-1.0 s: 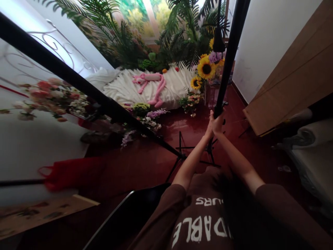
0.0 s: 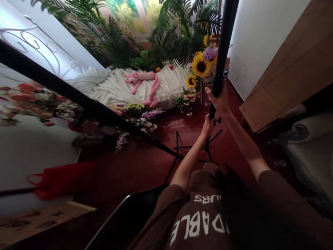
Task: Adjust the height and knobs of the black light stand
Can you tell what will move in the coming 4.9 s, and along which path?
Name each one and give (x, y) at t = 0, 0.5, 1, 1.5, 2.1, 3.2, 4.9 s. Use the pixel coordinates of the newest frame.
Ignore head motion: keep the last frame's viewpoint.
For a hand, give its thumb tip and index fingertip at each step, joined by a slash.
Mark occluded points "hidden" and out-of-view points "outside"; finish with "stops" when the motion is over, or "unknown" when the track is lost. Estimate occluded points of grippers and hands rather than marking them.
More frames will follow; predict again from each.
black light stand: (214, 104) (213, 106) (213, 107) (214, 107) (214, 107) (208, 123) (208, 123)
black light stand: (131, 128) (131, 128) (131, 128) (131, 128) (131, 128) (131, 128) (125, 137)
left hand: (214, 119)/(212, 115) (214, 119)/(212, 116) (214, 119)/(212, 116) (214, 119)/(213, 117) (214, 119)/(212, 117) (136, 144)/(139, 140) (142, 134)/(144, 132)
right hand: (206, 90)/(212, 82) (214, 111)/(216, 101) (218, 124)/(217, 118) (217, 116)/(218, 118) (220, 123)/(219, 120) (183, 131)/(186, 137) (93, 131)/(78, 99)

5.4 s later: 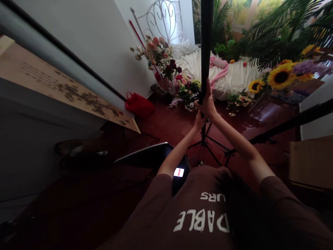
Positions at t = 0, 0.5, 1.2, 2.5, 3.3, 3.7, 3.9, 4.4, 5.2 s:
black light stand: (262, 137) (262, 137) (262, 137) (262, 137) (276, 129) (279, 126) (279, 126) (279, 125) (284, 123)
right hand: (194, 97)/(202, 78) (203, 118)/(208, 100) (208, 120)/(208, 118) (213, 130)/(217, 122) (276, 147)/(273, 145) unknown

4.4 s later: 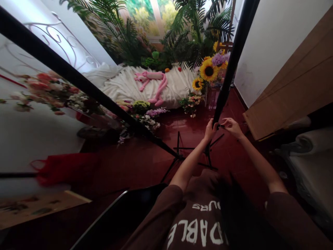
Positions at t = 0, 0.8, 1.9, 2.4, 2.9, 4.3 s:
black light stand: (218, 111) (219, 108) (218, 113) (218, 113) (214, 124) (214, 124)
black light stand: (137, 126) (137, 126) (137, 126) (137, 126) (137, 126) (129, 129)
left hand: (217, 122)/(217, 122) (219, 125)/(216, 121) (218, 124)/(216, 121) (213, 128)/(213, 124) (147, 143)/(147, 141) (147, 133)/(150, 131)
right hand: (220, 127)/(223, 125) (213, 104)/(219, 93) (223, 123)/(224, 120) unknown

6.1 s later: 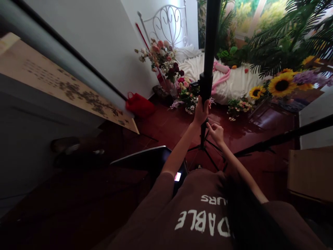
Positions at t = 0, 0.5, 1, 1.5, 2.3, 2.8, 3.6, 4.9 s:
black light stand: (262, 146) (262, 146) (262, 146) (280, 135) (279, 135) (277, 134) (274, 134) (271, 135)
left hand: (208, 99)/(209, 100) (213, 118)/(204, 109) (245, 148)/(247, 138) (268, 145)/(268, 142) (267, 146)/(268, 143) (269, 147)/(267, 139) (268, 146)/(267, 142) (264, 148)/(263, 142)
right hand: (207, 122)/(209, 130) (212, 131)/(211, 133) (266, 155)/(254, 159) (274, 147)/(268, 152) (266, 143)/(275, 138) unknown

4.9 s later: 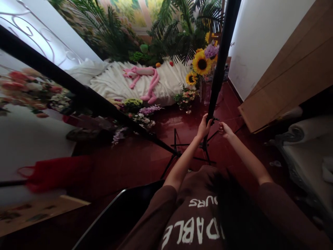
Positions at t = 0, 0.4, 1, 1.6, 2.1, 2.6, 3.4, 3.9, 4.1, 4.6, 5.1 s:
black light stand: (212, 107) (213, 117) (213, 117) (213, 117) (213, 117) (213, 117) (213, 117) (213, 117) (213, 117) (213, 117) (214, 110)
black light stand: (129, 123) (129, 123) (131, 125) (126, 123) (127, 120) (117, 128) (131, 123) stops
left hand: (210, 120)/(209, 116) (161, 144)/(165, 141) (136, 129)/(145, 129) (137, 130)/(145, 128) (139, 129)/(144, 128) unknown
right hand: (218, 123)/(221, 125) (209, 139)/(214, 140) (167, 140)/(168, 142) (150, 134)/(155, 137) (137, 135)/(133, 116) (97, 111)/(66, 95) (144, 139)/(142, 122) unknown

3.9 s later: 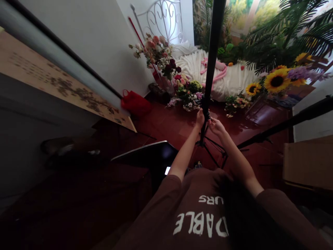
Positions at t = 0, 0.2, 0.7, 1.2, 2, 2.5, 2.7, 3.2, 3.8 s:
black light stand: (260, 138) (260, 138) (260, 138) (267, 131) (266, 127) (264, 128) (268, 127) (265, 128) (265, 128)
left hand: (201, 104)/(207, 112) (201, 104)/(207, 111) (213, 132)/(207, 130) (260, 135)/(261, 132) (267, 136)/(265, 135) (267, 136)/(265, 134) (267, 137)/(265, 132) (266, 140)/(264, 128) (267, 140)/(263, 133)

